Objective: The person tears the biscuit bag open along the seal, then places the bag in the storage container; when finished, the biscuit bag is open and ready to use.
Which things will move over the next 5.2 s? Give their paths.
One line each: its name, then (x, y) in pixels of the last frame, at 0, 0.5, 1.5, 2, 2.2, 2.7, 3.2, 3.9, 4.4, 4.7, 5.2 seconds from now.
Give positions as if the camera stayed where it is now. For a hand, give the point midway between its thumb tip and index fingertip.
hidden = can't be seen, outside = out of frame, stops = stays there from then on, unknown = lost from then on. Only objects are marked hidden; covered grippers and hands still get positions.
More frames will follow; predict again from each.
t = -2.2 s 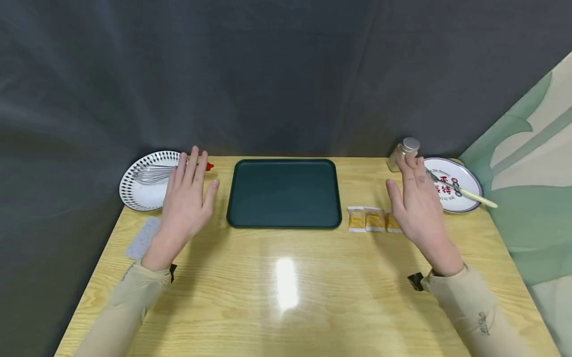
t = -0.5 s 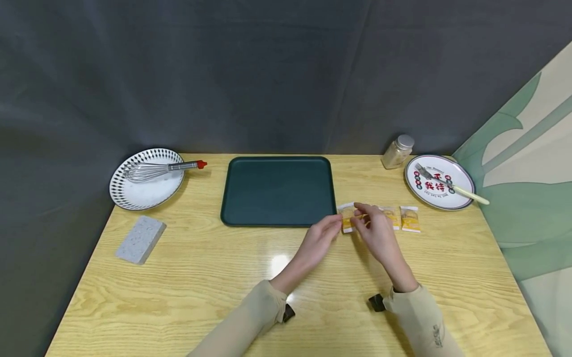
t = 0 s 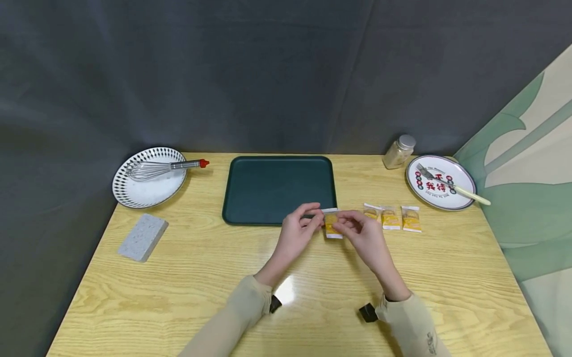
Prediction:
yellow and white biscuit packet: (332, 224) (320, 233) (313, 235) (304, 230) (303, 223) (294, 212) (311, 225) (318, 209) (315, 212) (315, 213) (311, 213)
left hand: (329, 211) (326, 219) (326, 220) (321, 215) (314, 209) (304, 199) (315, 210) (315, 209) (313, 211) (310, 204) (349, 205)
right hand: (341, 221) (330, 220) (326, 222) (319, 222) (315, 225) (308, 233) (327, 202) (332, 203) (329, 207) (337, 199) (387, 204)

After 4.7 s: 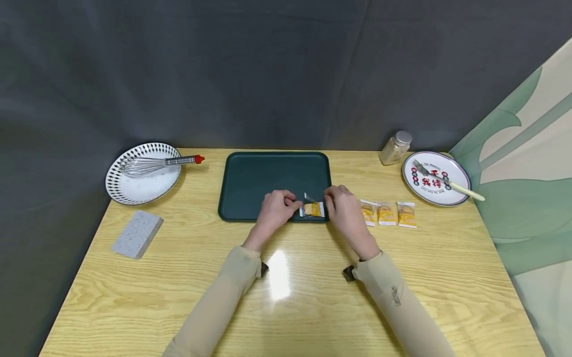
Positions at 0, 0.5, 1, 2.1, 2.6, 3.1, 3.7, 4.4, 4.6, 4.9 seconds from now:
yellow and white biscuit packet: (368, 212) (368, 212) (365, 212) (331, 219) (327, 225) (326, 227) (322, 231) (311, 217) (298, 209) (304, 215)
left hand: (307, 200) (345, 201) (369, 213) (332, 202) (332, 209) (333, 211) (333, 214) (316, 201) (306, 195) (310, 197)
right hand: (333, 196) (383, 200) (382, 206) (343, 218) (340, 212) (338, 212) (334, 216) (324, 218) (317, 225) (325, 207)

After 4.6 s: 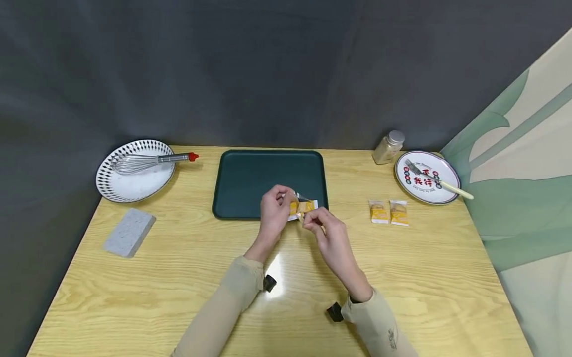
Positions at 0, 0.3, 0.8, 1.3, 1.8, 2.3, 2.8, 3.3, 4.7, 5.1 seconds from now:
yellow and white biscuit packet: (293, 207) (299, 213) (309, 202) (308, 182) (305, 188) stops
yellow and white biscuit packet: (379, 211) (379, 211) (379, 211) (379, 211) (379, 211) (379, 211) (379, 211) (379, 211) (349, 217) (333, 223)
left hand: (301, 194) (304, 195) (306, 191) (304, 176) (302, 186) (300, 186) (315, 185) (365, 211) (347, 206) (338, 210)
right hand: (311, 223) (320, 205) (326, 191) (323, 176) (322, 183) (322, 181) (353, 183) (397, 200) (361, 214) (348, 216)

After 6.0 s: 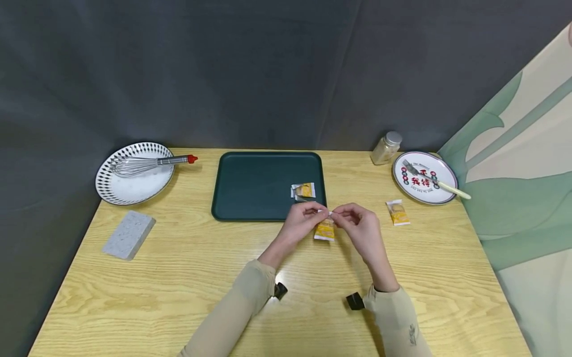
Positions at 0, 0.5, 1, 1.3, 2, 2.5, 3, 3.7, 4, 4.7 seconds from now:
yellow and white biscuit packet: (325, 227) (322, 229) (321, 231) (315, 225) (312, 218) (302, 215) (296, 219) (273, 205) stops
left hand: (335, 212) (334, 214) (331, 218) (329, 213) (319, 204) (307, 202) (296, 204) (270, 199) stops
right hand: (338, 214) (336, 216) (334, 218) (331, 215) (325, 219) (319, 218) (316, 200) (288, 199) stops

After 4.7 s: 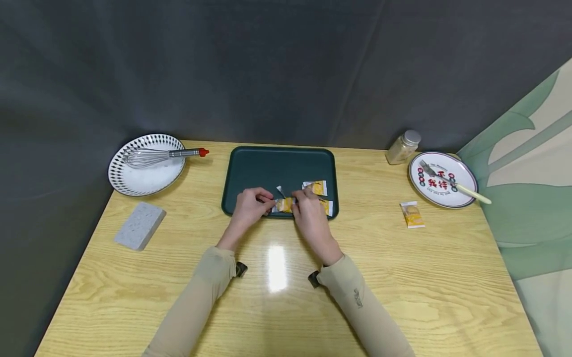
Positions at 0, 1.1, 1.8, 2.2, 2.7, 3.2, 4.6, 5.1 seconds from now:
yellow and white biscuit packet: (412, 214) (412, 214) (409, 217) (398, 214) (354, 213) (330, 219) (319, 223) (317, 215)
left hand: (280, 199) (396, 204) (410, 207) (393, 202) (352, 197) (337, 204) (329, 206) (328, 201)
right hand: (299, 199) (443, 203) (422, 204) (410, 204) (368, 205) (344, 207) (330, 208) (332, 209)

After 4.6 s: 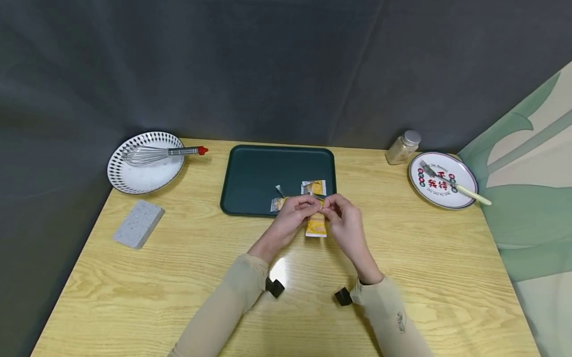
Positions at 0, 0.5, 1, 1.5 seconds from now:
yellow and white biscuit packet: (316, 223) (315, 215) (292, 201) (301, 208)
left hand: (327, 207) (326, 201) (303, 189) (304, 191)
right hand: (329, 208) (330, 210) (321, 220) (312, 196)

